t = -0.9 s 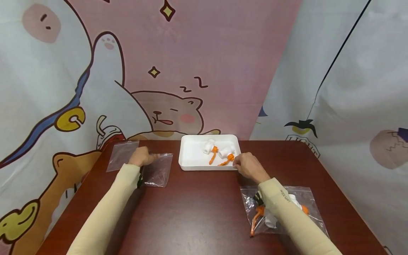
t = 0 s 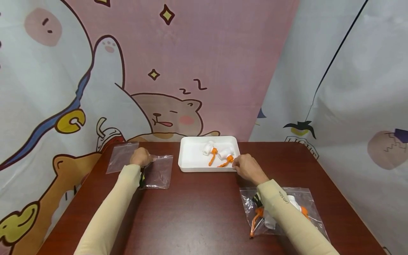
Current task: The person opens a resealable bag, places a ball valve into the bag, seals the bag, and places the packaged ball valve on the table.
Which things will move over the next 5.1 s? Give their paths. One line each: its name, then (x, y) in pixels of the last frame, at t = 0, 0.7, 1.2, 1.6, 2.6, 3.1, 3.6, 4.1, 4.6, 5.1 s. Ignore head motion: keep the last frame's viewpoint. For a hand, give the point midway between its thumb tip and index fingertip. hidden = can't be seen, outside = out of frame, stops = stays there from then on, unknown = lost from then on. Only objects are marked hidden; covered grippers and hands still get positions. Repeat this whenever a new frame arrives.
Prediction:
clear resealable plastic bag: (157, 171) (161, 167) (165, 161) (169, 157) (194, 164) (202, 173) (204, 179) (208, 170) (208, 169) (209, 173)
left hand: (156, 161) (157, 152) (159, 143) (167, 141) (193, 150) (206, 157) (212, 163) (203, 154) (214, 166) (213, 169)
right hand: (238, 168) (238, 168) (238, 168) (238, 168) (234, 150) (219, 156) (218, 168) (218, 165) (213, 169) (211, 173)

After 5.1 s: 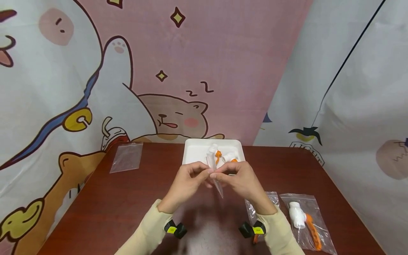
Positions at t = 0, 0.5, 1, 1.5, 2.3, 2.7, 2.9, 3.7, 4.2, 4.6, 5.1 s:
clear resealable plastic bag: (215, 176) (211, 173) (209, 176) (211, 177) (212, 177) (211, 178) (211, 178) (211, 181) (208, 182) (205, 183) (201, 179)
left hand: (219, 172) (217, 177) (207, 177) (199, 176) (197, 180) (203, 176) (204, 178) (207, 184) (204, 185) (204, 183) (198, 178)
right hand: (217, 176) (218, 172) (225, 173) (232, 172) (235, 176) (235, 174) (234, 174) (231, 173) (231, 173) (228, 174) (229, 161)

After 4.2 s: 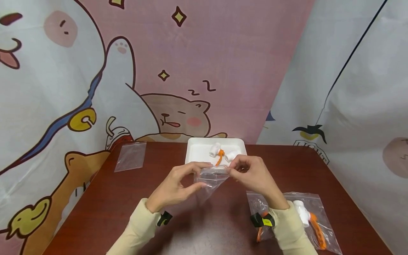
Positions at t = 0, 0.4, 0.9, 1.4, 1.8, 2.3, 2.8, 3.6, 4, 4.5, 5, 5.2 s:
clear resealable plastic bag: (210, 181) (207, 182) (203, 177) (199, 176) (199, 174) (200, 172) stops
white ball valve with orange handle: (232, 157) (232, 157) (232, 157) (232, 157) (232, 157) (229, 158) (227, 159) (229, 158) (230, 157) (227, 154) (229, 148) (230, 145)
left hand: (206, 184) (207, 181) (200, 176) (196, 173) (197, 171) (199, 169) (201, 168) stops
right hand: (233, 172) (230, 173) (232, 160) (233, 150) (234, 151) (235, 161) (233, 162) (233, 161) (233, 159) (231, 156) (232, 148) (233, 146)

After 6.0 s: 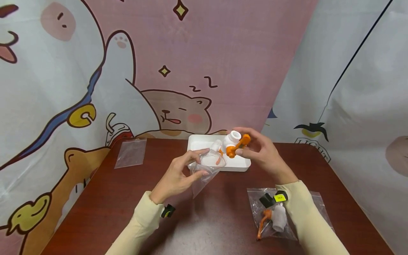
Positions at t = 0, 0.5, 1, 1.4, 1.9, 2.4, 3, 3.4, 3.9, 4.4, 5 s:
clear resealable plastic bag: (204, 174) (206, 176) (206, 176) (206, 178) (204, 180) (203, 180) (204, 180) (205, 181) (203, 184) (207, 186) (216, 184)
white ball valve with orange handle: (234, 143) (227, 150) (221, 154) (219, 157) (216, 161) (214, 162) (214, 165) (213, 167) (210, 175) (211, 180) (217, 188)
right hand: (239, 142) (233, 147) (226, 153) (224, 156) (220, 161) (218, 162) (217, 164) (218, 165) (220, 168) (226, 166) (232, 169)

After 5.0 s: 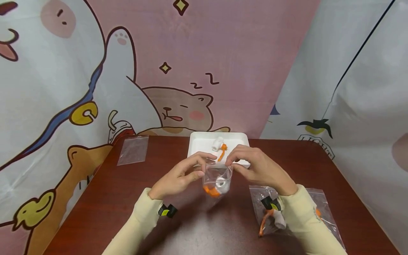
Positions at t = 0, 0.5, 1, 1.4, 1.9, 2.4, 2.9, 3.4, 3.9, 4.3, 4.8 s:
clear resealable plastic bag: (217, 182) (224, 184) (220, 183) (220, 177) (221, 172) (213, 178) (215, 179) (215, 178) (214, 176) stops
white ball valve with orange handle: (219, 186) (228, 187) (220, 190) (220, 182) (219, 178) (211, 184) (216, 185) (215, 183) (213, 182) stops
left hand: (210, 174) (213, 186) (210, 173) (209, 165) (210, 158) (215, 161) stops
right hand: (233, 168) (241, 171) (244, 173) (243, 165) (245, 160) (231, 166) (222, 167) (223, 165) (222, 165) (219, 166) (219, 165)

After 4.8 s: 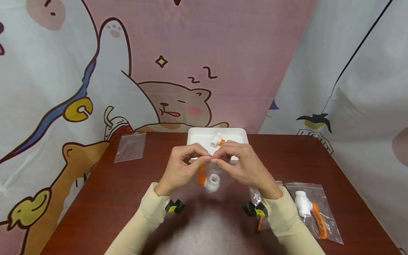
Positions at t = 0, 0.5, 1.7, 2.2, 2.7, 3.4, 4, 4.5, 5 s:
right hand: (217, 162) (221, 162) (223, 165) (225, 165) (225, 166) (226, 166) (231, 166) (236, 166) (239, 165)

